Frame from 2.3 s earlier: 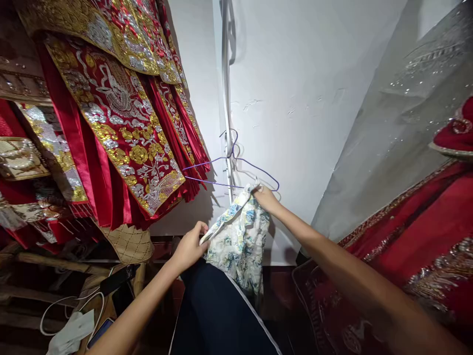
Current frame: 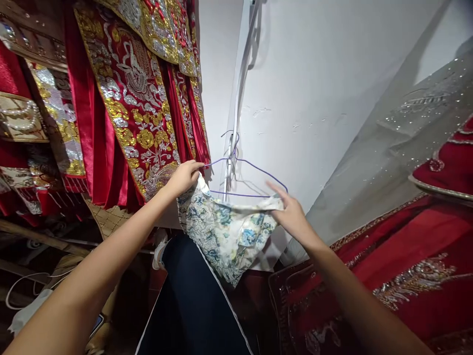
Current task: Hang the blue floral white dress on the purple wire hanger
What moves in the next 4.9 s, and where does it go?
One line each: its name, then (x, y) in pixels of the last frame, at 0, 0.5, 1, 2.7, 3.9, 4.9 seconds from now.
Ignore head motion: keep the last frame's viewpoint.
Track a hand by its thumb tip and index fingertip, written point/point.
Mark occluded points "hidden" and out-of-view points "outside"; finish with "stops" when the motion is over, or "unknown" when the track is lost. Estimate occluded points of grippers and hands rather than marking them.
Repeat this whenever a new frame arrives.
blue floral white dress: (228, 232) (252, 219) (246, 222) (235, 220) (227, 210) (227, 214)
purple wire hanger: (236, 175) (239, 157) (235, 164) (228, 170) (228, 173) (230, 162)
left hand: (198, 171)/(207, 166) (204, 162)/(204, 158) (207, 166)/(205, 170) (199, 227)/(201, 222) (223, 257)/(224, 248) (227, 185)/(231, 177)
right hand: (268, 207)/(267, 184) (291, 190)/(282, 189) (285, 192)/(271, 190) (290, 176)/(285, 184) (223, 246)/(222, 258) (230, 177)/(230, 190)

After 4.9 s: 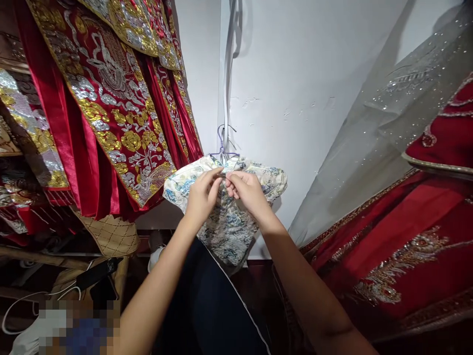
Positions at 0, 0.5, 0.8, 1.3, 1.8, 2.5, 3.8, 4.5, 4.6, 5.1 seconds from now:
blue floral white dress: (226, 212) (213, 202) (221, 220) (231, 263) (218, 229) (223, 220) (230, 212) (233, 216) (230, 218) (221, 290)
purple wire hanger: (224, 158) (215, 160) (205, 163) (219, 167) (219, 167) (232, 169) (221, 157) (190, 163) (183, 167) (224, 241)
left hand: (223, 182)/(226, 173) (166, 202)/(169, 206) (188, 232)/(188, 230) (223, 232)/(235, 226) (181, 233)/(180, 239) (194, 177)/(198, 165) (186, 169)/(183, 165) (185, 165)/(182, 175) (174, 169)/(172, 180) (238, 224)/(228, 233)
right hand: (226, 173)/(227, 187) (222, 220)/(222, 232) (229, 234)/(233, 251) (222, 266)/(220, 254) (233, 192)/(228, 193) (245, 200)/(235, 198) unknown

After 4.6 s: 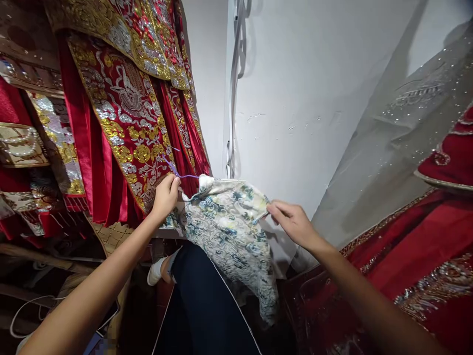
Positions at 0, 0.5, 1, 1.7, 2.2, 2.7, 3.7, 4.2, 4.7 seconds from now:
blue floral white dress: (233, 232) (220, 309) (253, 239) (222, 233) (223, 228) (226, 232) (228, 226) (240, 231) (232, 221)
purple wire hanger: (188, 179) (224, 256) (258, 173) (231, 179) (233, 181) (235, 181) (230, 180) (237, 172) (235, 181)
left hand: (179, 180)/(178, 190) (236, 240)/(228, 248) (196, 214)/(218, 226) (194, 243)/(193, 235) (202, 255)/(195, 254) (196, 253)/(193, 252) (236, 272)/(238, 275) (229, 215)/(226, 196) (174, 175)/(178, 180)
right hand: (272, 207)/(273, 220) (228, 229)/(228, 205) (295, 181)/(296, 188) (274, 193)/(276, 188) (227, 244)/(226, 260) (241, 249)/(242, 261) (239, 225)/(235, 231) (242, 195)/(234, 200) (245, 222)/(240, 230)

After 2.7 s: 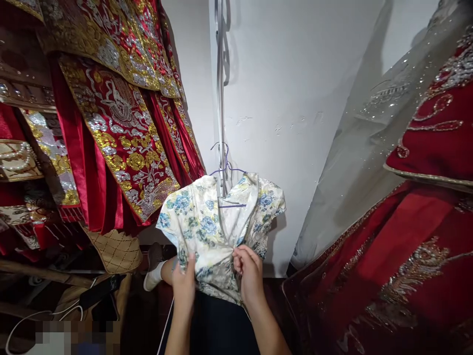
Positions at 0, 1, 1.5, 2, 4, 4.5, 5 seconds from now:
blue floral white dress: (220, 232) (222, 225) (231, 228) (224, 220) (240, 268) (236, 289) (226, 247)
purple wire hanger: (225, 181) (219, 181) (222, 173) (222, 181) (213, 182) stops
left hand: (192, 254)/(190, 254) (231, 269)/(233, 272) (220, 214)/(217, 196) (165, 179)/(170, 183) (210, 259)/(215, 239) (214, 269)/(222, 277) (211, 255)/(214, 253)
right hand: (235, 247)/(237, 258) (231, 223)/(228, 229) (231, 194)/(224, 199) (237, 220)/(233, 228) (256, 229)/(230, 241) (231, 266)/(233, 269) (226, 197)/(222, 190)

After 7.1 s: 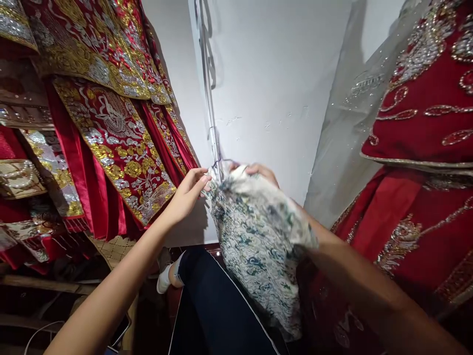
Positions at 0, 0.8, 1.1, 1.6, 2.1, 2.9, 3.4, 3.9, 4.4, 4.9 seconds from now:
blue floral white dress: (255, 242) (201, 293) (200, 297) (200, 290) (216, 231) (233, 228) (223, 218) (216, 218) (223, 215) (222, 223)
purple wire hanger: (220, 166) (172, 231) (171, 262) (171, 250) (210, 169) (215, 183) (215, 182) (214, 185) (216, 183) (216, 175)
left hand: (208, 177)/(210, 173) (164, 182)/(148, 205) (182, 204)/(151, 236) (142, 208)/(107, 247) (147, 181)/(158, 177) (208, 225)/(194, 218) (212, 243)/(212, 245) (213, 252)/(212, 250) (227, 260)/(225, 251) (231, 265)/(234, 269)

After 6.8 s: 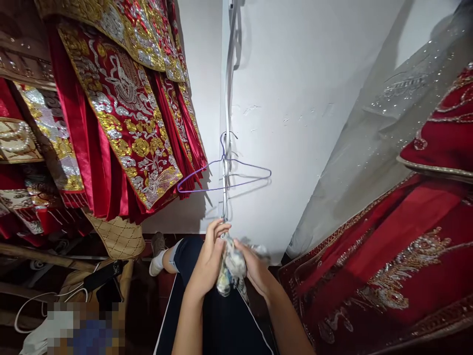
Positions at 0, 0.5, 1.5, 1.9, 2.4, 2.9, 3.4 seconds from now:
blue floral white dress: (233, 266) (233, 233) (229, 222) (235, 215) (243, 228) (238, 213) (217, 273)
purple wire hanger: (225, 172) (225, 172) (238, 174) (232, 168) (225, 164) (222, 151) (219, 191)
left hand: (223, 238)/(230, 227) (202, 236)/(196, 242) (192, 198)/(195, 197) (195, 181)/(204, 176) (193, 178)/(194, 177) (190, 169)/(190, 164) (219, 218)/(222, 206)
right hand: (234, 238)/(219, 245) (247, 183)/(244, 179) (247, 201)/(246, 202) (266, 192)/(268, 176) (250, 174)/(241, 184) (244, 153)/(238, 160) (223, 229)/(223, 221)

